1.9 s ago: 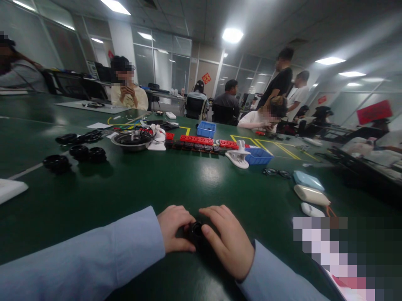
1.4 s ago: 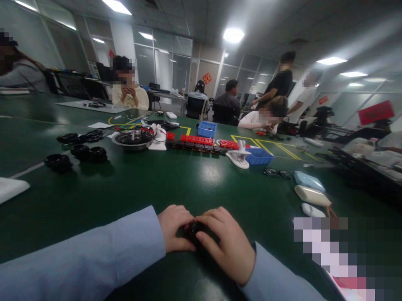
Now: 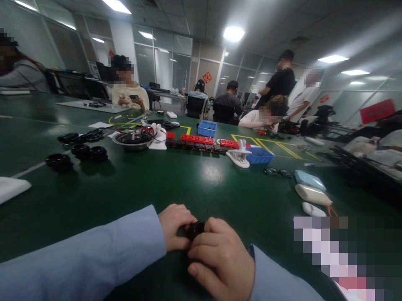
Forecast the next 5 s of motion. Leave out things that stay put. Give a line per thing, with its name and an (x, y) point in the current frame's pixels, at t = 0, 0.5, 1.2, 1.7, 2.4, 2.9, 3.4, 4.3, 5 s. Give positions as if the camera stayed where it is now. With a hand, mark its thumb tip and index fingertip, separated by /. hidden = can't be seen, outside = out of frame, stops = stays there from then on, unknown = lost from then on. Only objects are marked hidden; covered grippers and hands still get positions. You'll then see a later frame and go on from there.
left hand: (192, 245)/(193, 233) (196, 251)/(193, 231) (195, 250)/(189, 232) (195, 250)/(188, 232) (194, 248)/(189, 232) (194, 252)/(192, 236) stops
right hand: (190, 266)/(187, 267) (205, 219)/(203, 210) (199, 237)/(194, 225) (198, 235)/(193, 224) (190, 249)/(185, 228) (186, 262)/(180, 249) (194, 252)/(205, 265) (200, 234)/(193, 228) (198, 238)/(193, 228)

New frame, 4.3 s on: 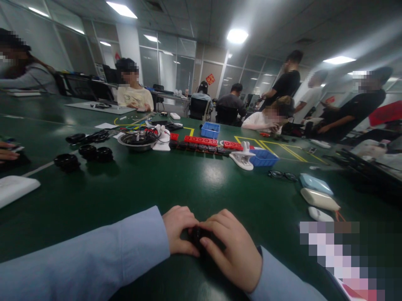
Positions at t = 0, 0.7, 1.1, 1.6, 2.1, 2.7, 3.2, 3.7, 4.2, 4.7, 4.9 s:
right hand: (204, 237)/(197, 230) (202, 241)/(197, 231) (202, 241)/(196, 231) (199, 252)/(188, 243) (200, 260)/(205, 273) (208, 232)/(202, 221) (201, 241)/(195, 230) (202, 242)/(196, 232) (203, 242)/(193, 232) (193, 266)/(186, 254) (194, 269)/(197, 277)

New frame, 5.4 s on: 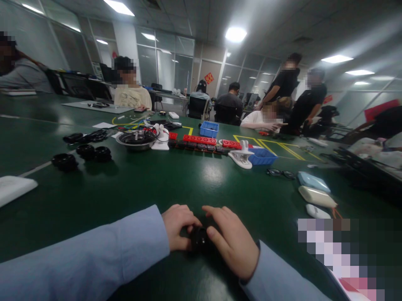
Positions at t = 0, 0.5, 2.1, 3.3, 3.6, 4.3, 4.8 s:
small black plastic part with round ring: (199, 237) (200, 237) (199, 229) (199, 206) stops
left hand: (197, 250)/(199, 232) (199, 252)/(202, 232) (199, 247)/(195, 229) (199, 218)/(190, 210) stops
right hand: (205, 226)/(202, 211) outside/(172, 300) outside (201, 209)/(195, 196) (203, 212)/(194, 202) (199, 212)/(194, 202) (199, 213)/(196, 200)

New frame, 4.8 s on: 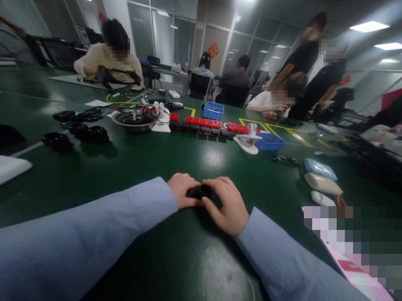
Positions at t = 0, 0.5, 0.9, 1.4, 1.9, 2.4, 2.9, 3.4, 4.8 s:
right hand: (205, 198)/(201, 185) (200, 209)/(197, 207) (212, 185)/(206, 179) (205, 195)/(197, 184) (205, 196)/(199, 184) (205, 195)/(198, 183) (203, 199)/(193, 187) (197, 211)/(188, 203) (204, 197)/(200, 188)

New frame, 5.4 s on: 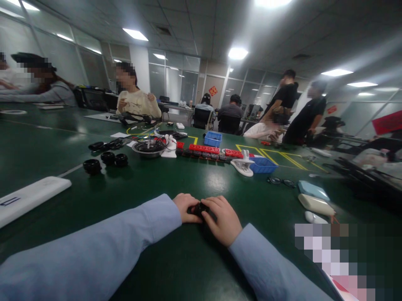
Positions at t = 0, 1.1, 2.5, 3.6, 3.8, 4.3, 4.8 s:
right hand: (204, 212)/(200, 203) (207, 212)/(199, 204) (205, 212)/(199, 204) (203, 213)/(199, 201) (198, 218)/(193, 206) (199, 217)/(204, 228) (210, 204)/(210, 199)

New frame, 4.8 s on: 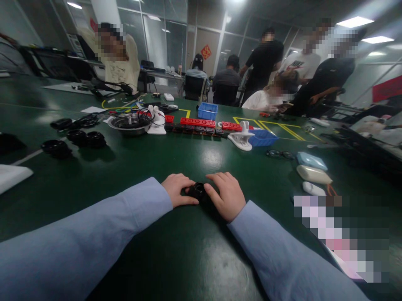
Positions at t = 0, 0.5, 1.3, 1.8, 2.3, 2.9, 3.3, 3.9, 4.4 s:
small black plastic part with round ring: (197, 191) (194, 190) (194, 190) (192, 190) (187, 194) (195, 189) stops
right hand: (206, 183)/(206, 178) (198, 193)/(195, 184) (200, 194)/(196, 182) (196, 197)/(190, 183) (191, 203)/(185, 198) (201, 189)/(204, 196) (203, 188)/(201, 176) (196, 194)/(196, 185) (196, 194)/(196, 183)

